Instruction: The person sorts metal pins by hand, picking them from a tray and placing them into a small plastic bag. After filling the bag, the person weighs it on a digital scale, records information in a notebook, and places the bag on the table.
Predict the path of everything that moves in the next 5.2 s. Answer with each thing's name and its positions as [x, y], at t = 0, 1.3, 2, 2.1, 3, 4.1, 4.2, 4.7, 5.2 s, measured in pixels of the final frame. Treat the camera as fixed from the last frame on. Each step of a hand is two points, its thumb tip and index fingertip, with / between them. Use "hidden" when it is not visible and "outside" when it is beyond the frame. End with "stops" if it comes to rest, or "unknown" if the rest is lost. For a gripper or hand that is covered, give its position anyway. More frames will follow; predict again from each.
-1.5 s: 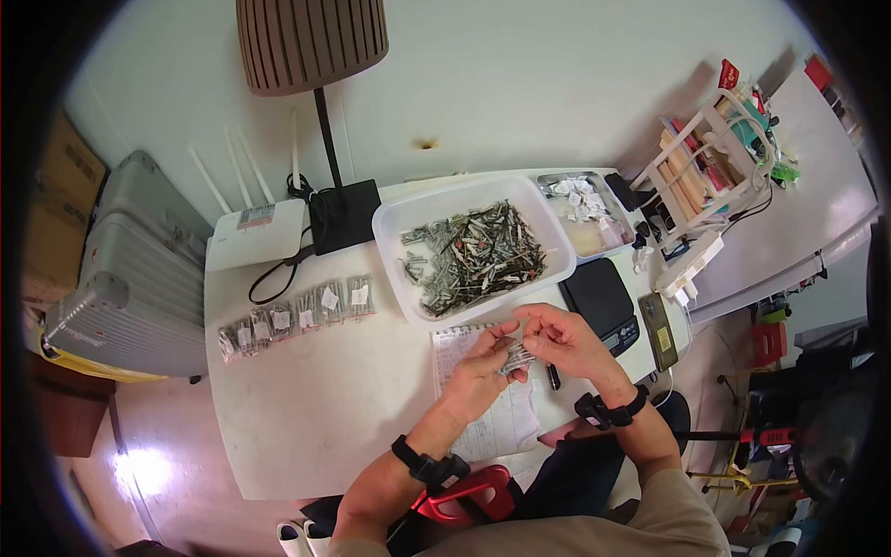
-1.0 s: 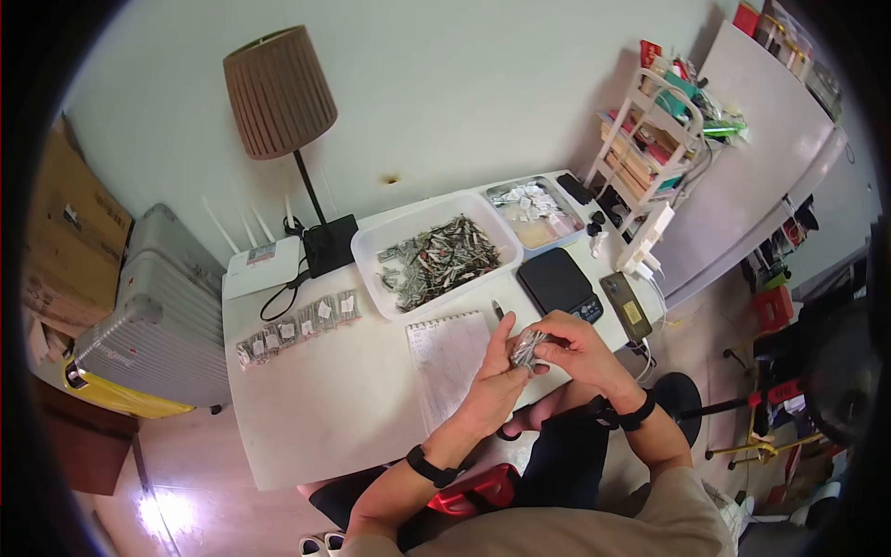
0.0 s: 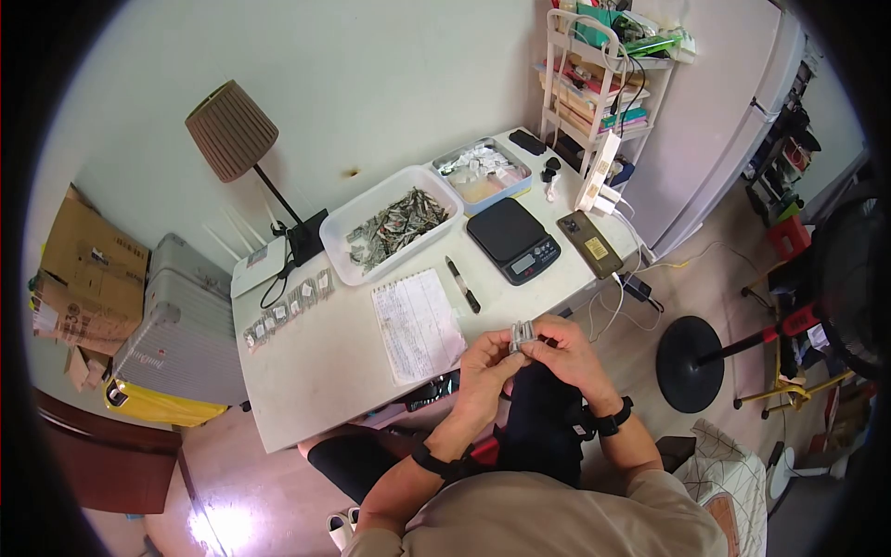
small clear plastic bag of metal pins: [522, 337] [507, 328] [515, 321] [518, 324] [520, 309] [515, 303] [517, 303] [519, 306] [565, 285]
left hand: [521, 359]/[517, 341] [512, 338]/[513, 336] [524, 331]/[524, 332] [524, 331]/[525, 331] [526, 314]/[524, 308] [520, 311]/[520, 309] [521, 311]/[521, 309] [525, 316]/[522, 304] [551, 352]/[551, 332]
right hand: [521, 348]/[519, 341] [512, 338]/[511, 333] [521, 319]/[531, 324] [526, 309]/[528, 315] [560, 276]/[542, 250] [557, 278]/[541, 254] [549, 283]/[539, 259] [523, 306]/[520, 300] [574, 278]/[572, 277]

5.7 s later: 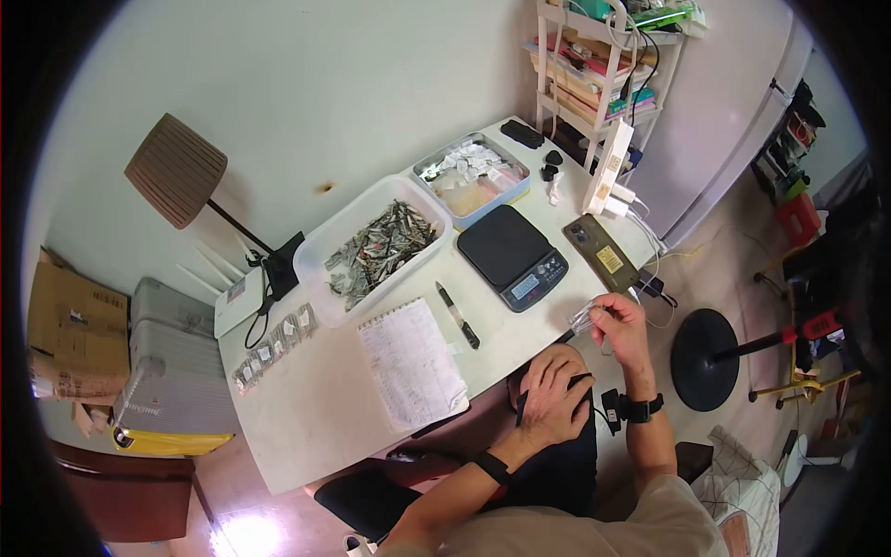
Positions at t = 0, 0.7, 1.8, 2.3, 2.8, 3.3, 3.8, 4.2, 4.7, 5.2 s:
small clear plastic bag of metal pins: [582, 320] [575, 318] [545, 248] [526, 243] stops
left hand: [585, 403]/[592, 378] [576, 401]/[589, 380] [574, 400]/[589, 378] [573, 401]/[587, 380] [572, 399]/[586, 379] [573, 399]/[586, 381] [573, 404]/[583, 387] [470, 436]/[464, 401] [444, 418]/[424, 388] [445, 417]/[426, 389]
right hand: [593, 311]/[591, 306] [583, 311]/[582, 306] [552, 238]/[548, 236] [530, 230]/[527, 231] [519, 231]/[523, 228] [572, 284]/[568, 282] [563, 350]/[558, 343] [488, 353]/[484, 345] [457, 328]/[471, 317] [474, 333]/[465, 302]

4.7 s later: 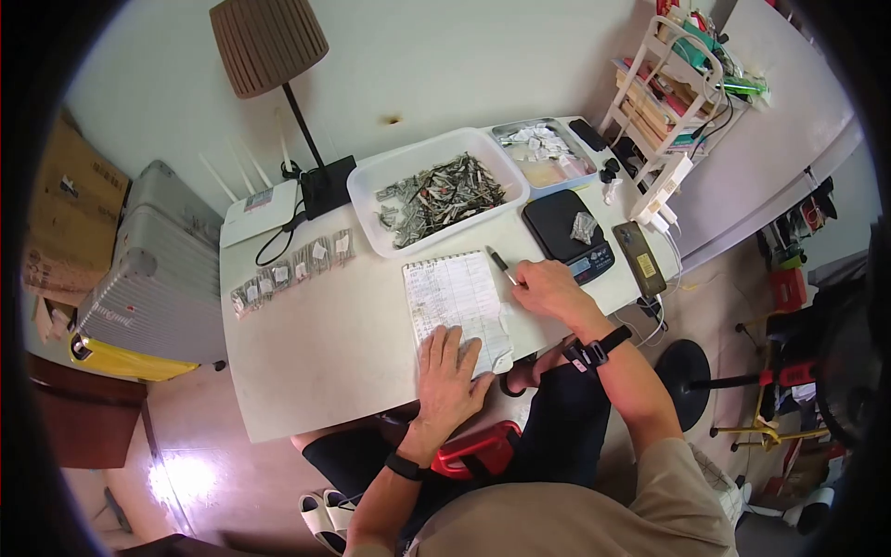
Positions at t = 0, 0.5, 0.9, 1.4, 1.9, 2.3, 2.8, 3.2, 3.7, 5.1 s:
black pen: [510, 276] [527, 285] [521, 274] [521, 274] [521, 274] [522, 274] [529, 299] [524, 325] [514, 338] [517, 340]
small white paper label: [507, 309] [507, 309] [507, 309] [506, 302] [481, 308] [469, 320] stops
left hand: [486, 377]/[476, 342] [487, 376]/[478, 342] [488, 373]/[479, 342] [488, 372]/[476, 339] [470, 375]/[462, 339] [475, 362]/[470, 329] stops
right hand: [514, 289]/[526, 282] [533, 297]/[529, 266] [522, 304]/[519, 281] [518, 305]/[516, 298] [495, 319]/[486, 305] [531, 293]/[521, 268] [528, 321]/[517, 291] [515, 314]/[496, 309] [480, 334]/[483, 326] [480, 331]/[487, 328]

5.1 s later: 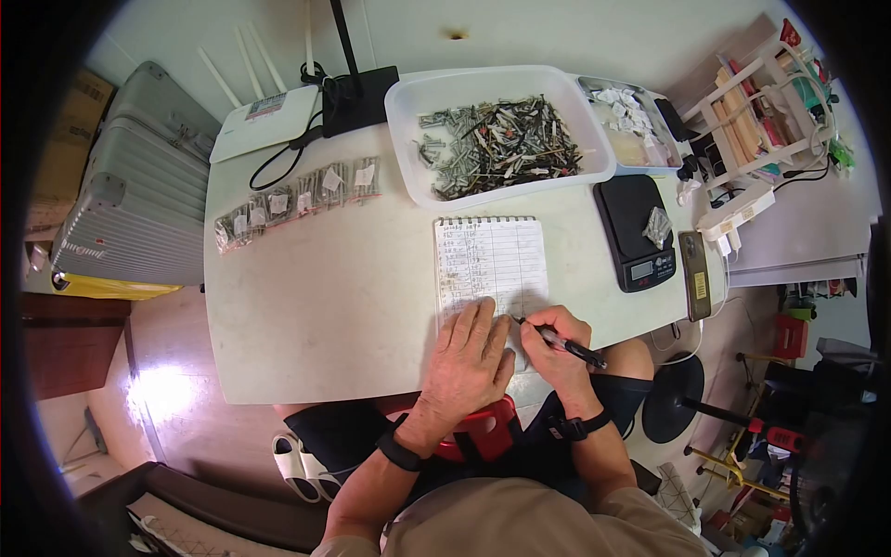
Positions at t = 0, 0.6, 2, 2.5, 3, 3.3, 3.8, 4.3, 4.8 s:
black pen: [561, 343] [560, 339] [563, 340] [567, 340] [565, 343] [563, 343] [567, 339] [575, 337] [574, 300]
right hand: [522, 324]/[531, 322] [521, 320]/[529, 318] [525, 319]/[534, 320] [530, 320]/[538, 317] [528, 324]/[536, 321] [527, 323]/[536, 321] [530, 319]/[539, 319] [537, 318]/[545, 318] [583, 310]/[579, 264]

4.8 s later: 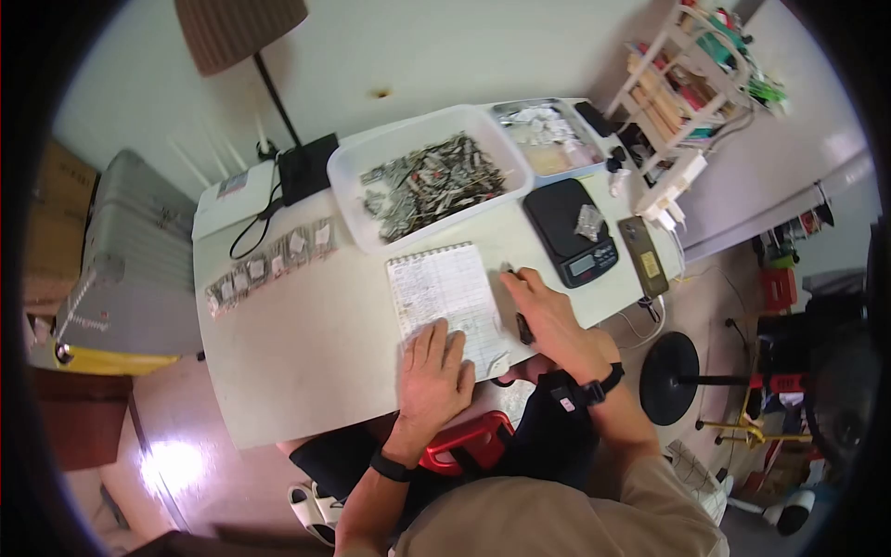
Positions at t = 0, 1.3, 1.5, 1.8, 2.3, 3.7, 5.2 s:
small clear plastic bag of metal pins: [589, 223] [594, 237] [586, 278] [498, 402] [482, 447] [493, 460] [436, 421]
black pen: [517, 305] [505, 285] stops
left hand: [466, 366]/[461, 336] [444, 366]/[440, 366] [478, 383]/[482, 374] [483, 409]/[500, 399] [459, 434]/[477, 434] [480, 442]/[491, 445] [408, 411]/[424, 410]
right hand: [527, 312]/[511, 272] [601, 232]/[610, 233] [603, 273]/[607, 260] [513, 402]/[510, 380] [502, 440]/[489, 428] [505, 459]/[503, 453] [468, 338]/[469, 328]

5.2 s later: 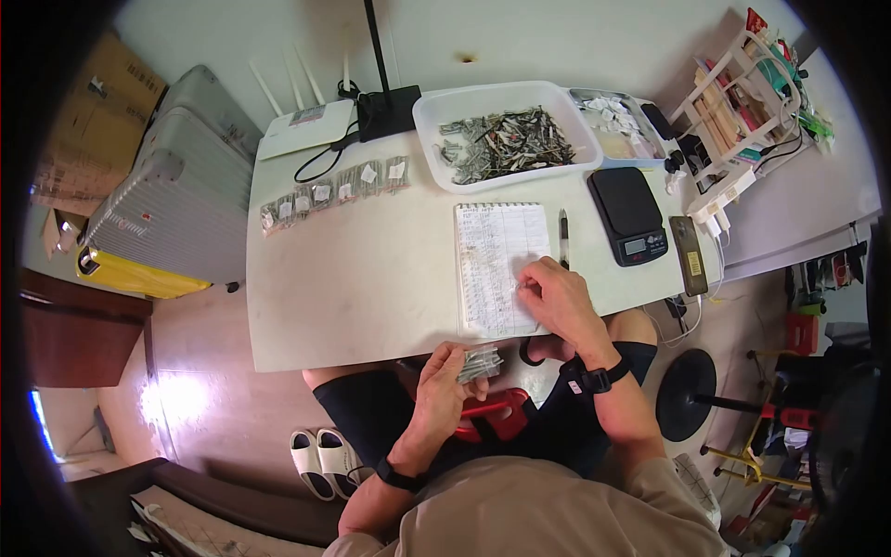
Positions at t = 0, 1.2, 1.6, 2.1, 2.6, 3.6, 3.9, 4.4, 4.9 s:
small clear plastic bag of metal pins: [480, 365] [504, 379] [516, 399] [515, 396] [508, 394] [502, 387] [500, 383] [502, 378] [504, 375]
small white paper label: [522, 285] [529, 373] [524, 391] [524, 384] [522, 381] [520, 375] [521, 374] stops
left hand: [455, 350]/[472, 351] [478, 364]/[493, 367] [492, 384]/[507, 388] [492, 385]/[503, 383] [502, 396]/[503, 386] [501, 393]/[498, 381] [499, 387]/[496, 375] [498, 380]/[501, 372] [497, 376]/[501, 367]
right hand: [524, 290]/[527, 280] [541, 387]/[545, 370] [538, 406]/[540, 386] [532, 399]/[535, 384] [529, 395]/[534, 383] [520, 391]/[527, 389] [523, 389]/[522, 388] [521, 382]/[515, 376] [520, 382]/[521, 372]

